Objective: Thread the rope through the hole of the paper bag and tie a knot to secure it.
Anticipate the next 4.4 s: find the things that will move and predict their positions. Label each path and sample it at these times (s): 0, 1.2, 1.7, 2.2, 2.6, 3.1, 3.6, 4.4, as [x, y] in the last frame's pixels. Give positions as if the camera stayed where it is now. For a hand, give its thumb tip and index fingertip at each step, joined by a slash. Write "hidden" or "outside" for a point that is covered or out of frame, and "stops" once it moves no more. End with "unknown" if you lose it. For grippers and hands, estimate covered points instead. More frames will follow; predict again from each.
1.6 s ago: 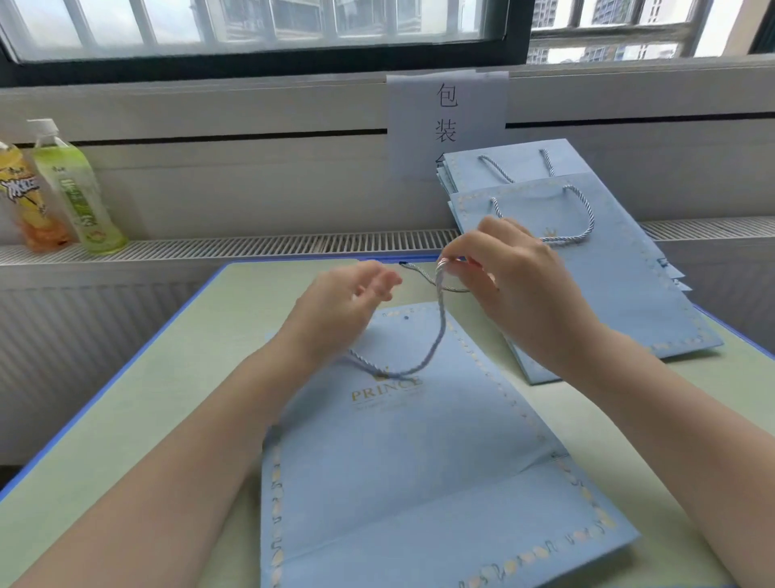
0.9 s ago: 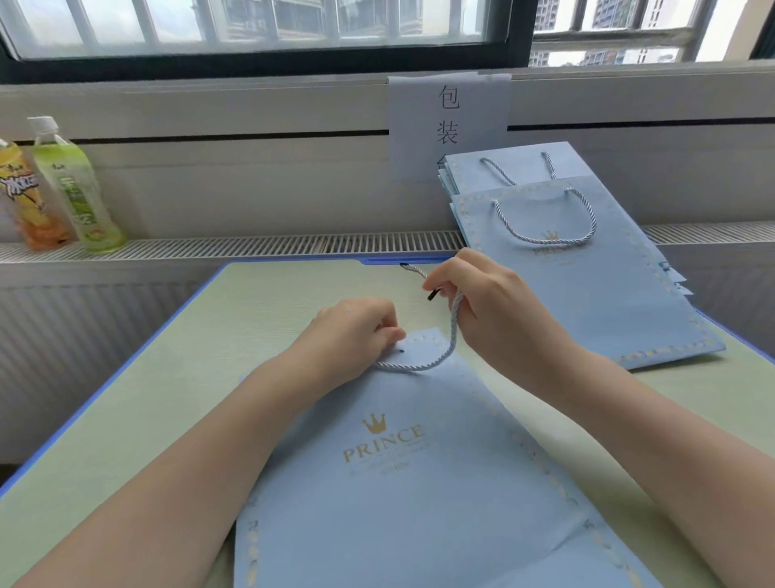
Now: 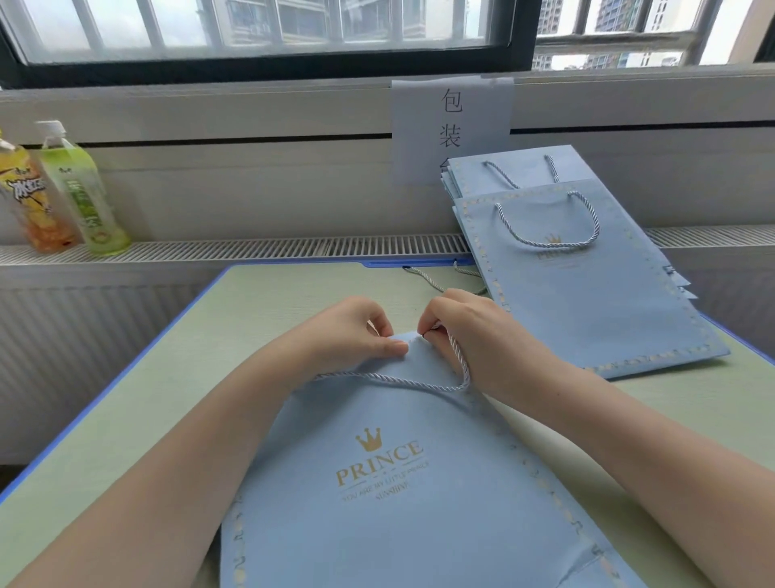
light blue PRINCE paper bag: [409, 500] [435, 484] [436, 484] stops
blue-white twisted rope handle: [438, 388] [435, 376] [430, 415] [429, 419] [422, 405] [423, 409] [420, 414] [420, 417]
left hand: [410, 345]/[395, 343] [404, 331]/[423, 312] [403, 335]/[424, 314] [397, 334]/[424, 315] [387, 323]/[423, 313] [386, 319]/[420, 309] [402, 332]/[410, 329] [397, 328]/[405, 325]
right hand: [428, 323]/[420, 327] [443, 341]/[425, 336] [407, 335]/[406, 327] [392, 350]/[399, 333] [438, 334]/[417, 325] [409, 316]/[402, 316] [409, 317]/[407, 319] [399, 326]/[406, 330]

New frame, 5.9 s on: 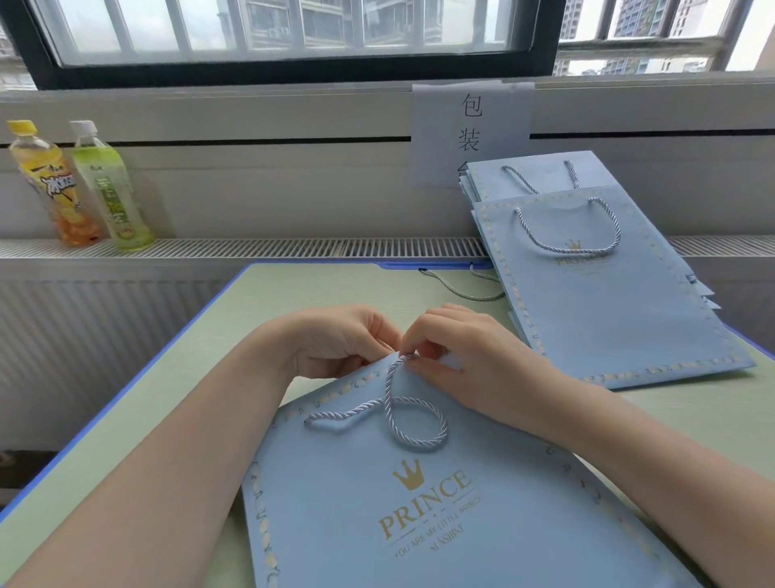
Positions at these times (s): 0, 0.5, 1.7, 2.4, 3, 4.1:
light blue PRINCE paper bag: [448, 521] [452, 523] [435, 464] [438, 460] [449, 459] [449, 459]
blue-white twisted rope handle: [441, 430] [429, 418] [400, 418] stops
blue-white twisted rope handle: [472, 298] [472, 298] [472, 298] [472, 298] [472, 298] [421, 289]
left hand: [399, 374]/[412, 377] [416, 347]/[414, 369] [395, 302]/[374, 317] [418, 299]/[410, 300] [415, 292]/[429, 267] [403, 278]/[394, 280]
right hand: [407, 360]/[406, 353] [401, 369]/[400, 361] [415, 363]/[411, 345] [415, 357]/[402, 355] [413, 351]/[417, 351] [437, 333]/[440, 328]

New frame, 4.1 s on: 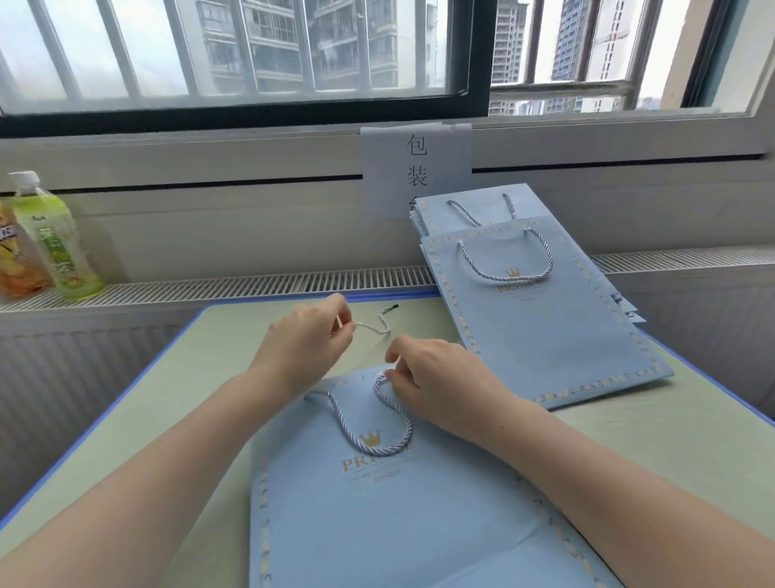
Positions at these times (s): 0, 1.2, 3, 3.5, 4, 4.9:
light blue PRINCE paper bag: [406, 503] [406, 503] [336, 375] [247, 445] [406, 391] [465, 469]
blue-white twisted rope handle: [384, 452] [384, 452] [275, 355] hidden hidden hidden
blue-white twisted rope handle: [367, 327] [397, 360] [474, 348] [460, 488] [481, 269] [424, 317]
left hand: [353, 315]/[345, 317] [345, 346]/[371, 347] [216, 283]/[241, 304] unknown
right hand: [388, 367]/[392, 362] [399, 315]/[397, 313] [436, 305]/[437, 313] [347, 374]/[363, 378] [470, 272]/[465, 263] [428, 318]/[415, 315]

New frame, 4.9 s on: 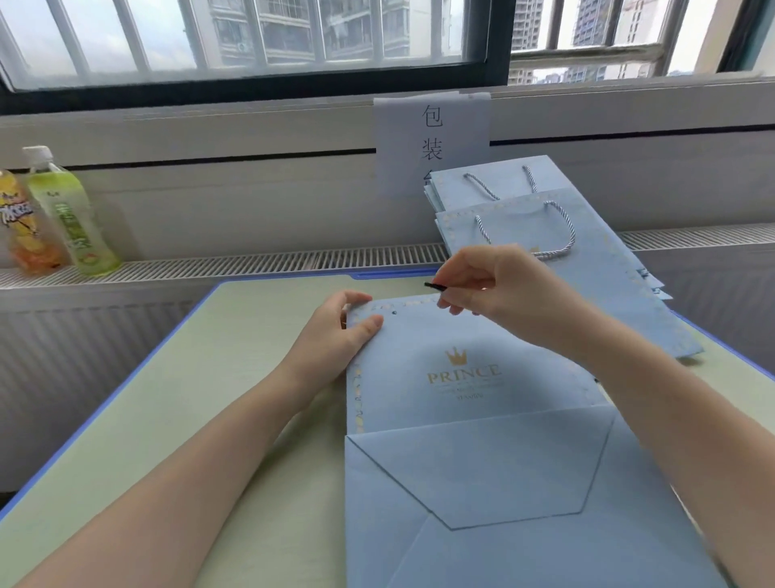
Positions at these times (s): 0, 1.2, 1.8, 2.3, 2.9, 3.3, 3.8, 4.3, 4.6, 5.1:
light blue PRINCE paper bag: [484, 443] [486, 471] [484, 473] [483, 476] [480, 480] [476, 486] [477, 487] [471, 482] [453, 467] [448, 470]
blue-white twisted rope handle: [443, 289] [550, 346] [547, 349] [550, 353] [545, 353] [539, 354] [536, 351] [390, 341] [399, 324] [389, 282]
left hand: [379, 313]/[374, 295] [382, 307]/[379, 308] [383, 310]/[379, 313] [372, 285]/[385, 323] [371, 292]/[382, 334] [369, 291]/[367, 340] [371, 294]/[386, 338] [383, 323]/[353, 348] [379, 310]/[354, 321] [332, 273]/[334, 306]
right hand: [446, 291]/[433, 288] [401, 325]/[417, 328] [390, 332]/[396, 335] [392, 327]/[399, 315] [389, 332]/[387, 313] [384, 339]/[386, 338] [380, 333]/[382, 331] [397, 325]/[395, 329] [410, 308]/[403, 313] [442, 280]/[434, 286]

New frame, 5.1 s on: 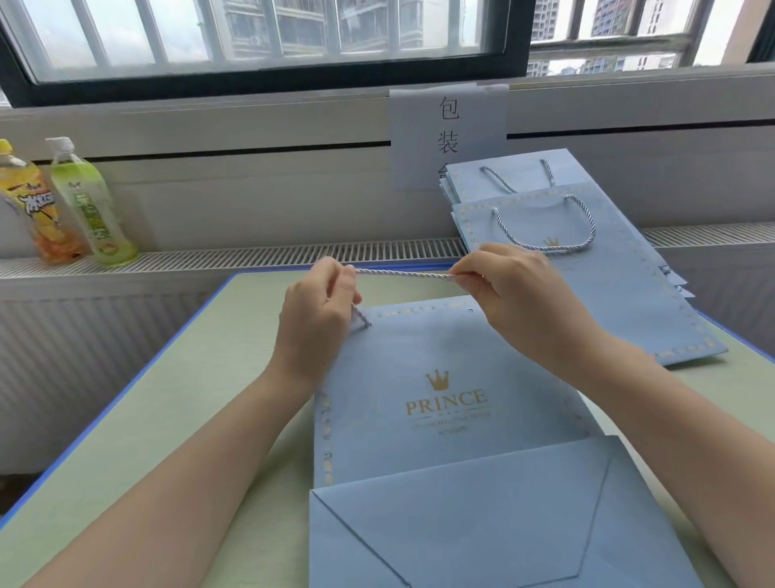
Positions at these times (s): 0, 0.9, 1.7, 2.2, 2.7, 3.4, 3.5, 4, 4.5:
light blue PRINCE paper bag: [463, 463] [440, 477] [425, 477] [429, 482] [426, 494] [423, 493] [422, 493] [417, 497] [420, 502]
blue-white twisted rope handle: [406, 274] [421, 272] [438, 318] [443, 352] [441, 362] [420, 362] [416, 363] [405, 362] [413, 366]
left hand: [349, 263]/[350, 297] [379, 317]/[371, 330] [395, 337]/[385, 334] [403, 327]/[399, 342] [400, 349]/[389, 354] [414, 332]/[395, 332] [410, 333]/[385, 340] [399, 340]/[392, 342] [400, 356]/[398, 344]
right hand: [460, 272]/[451, 278] [509, 218]/[518, 224] [484, 253]/[474, 253] [457, 297]/[408, 297] [443, 290]/[421, 292] [422, 326]/[412, 327] [413, 335]/[407, 335] [400, 336]/[392, 336] [403, 331]/[397, 336]

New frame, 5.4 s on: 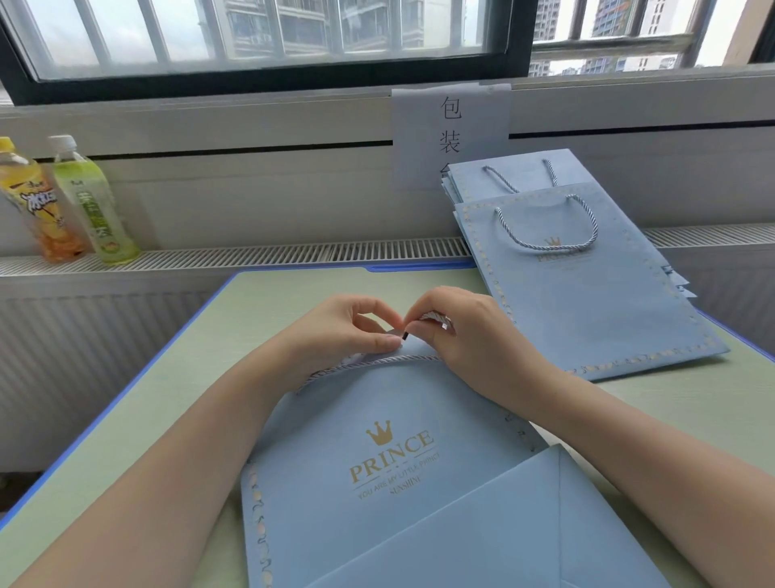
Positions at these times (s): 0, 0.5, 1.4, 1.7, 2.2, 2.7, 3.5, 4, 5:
light blue PRINCE paper bag: [421, 497] [425, 500] [430, 498] [427, 503] [416, 517] [380, 535] [381, 538] [413, 500] [369, 401]
blue-white twisted rope handle: [418, 358] [412, 361] [405, 360] [412, 368] [421, 380] [417, 398] [424, 400] [437, 338] [413, 303]
left hand: [404, 343]/[405, 331] [398, 348]/[405, 332] [382, 326]/[409, 323] [378, 335]/[394, 322] [386, 364]/[397, 345] [395, 384]/[412, 378] [386, 379]/[392, 372] [396, 330]/[388, 341] [279, 237]/[269, 261]
right hand: [408, 323]/[408, 323] [397, 337]/[399, 334] [398, 339]/[403, 343] [397, 347]/[398, 339] [387, 351]/[389, 329] [380, 374]/[388, 355] [391, 365]/[389, 365] [445, 294]/[443, 298] [415, 303]/[412, 270]

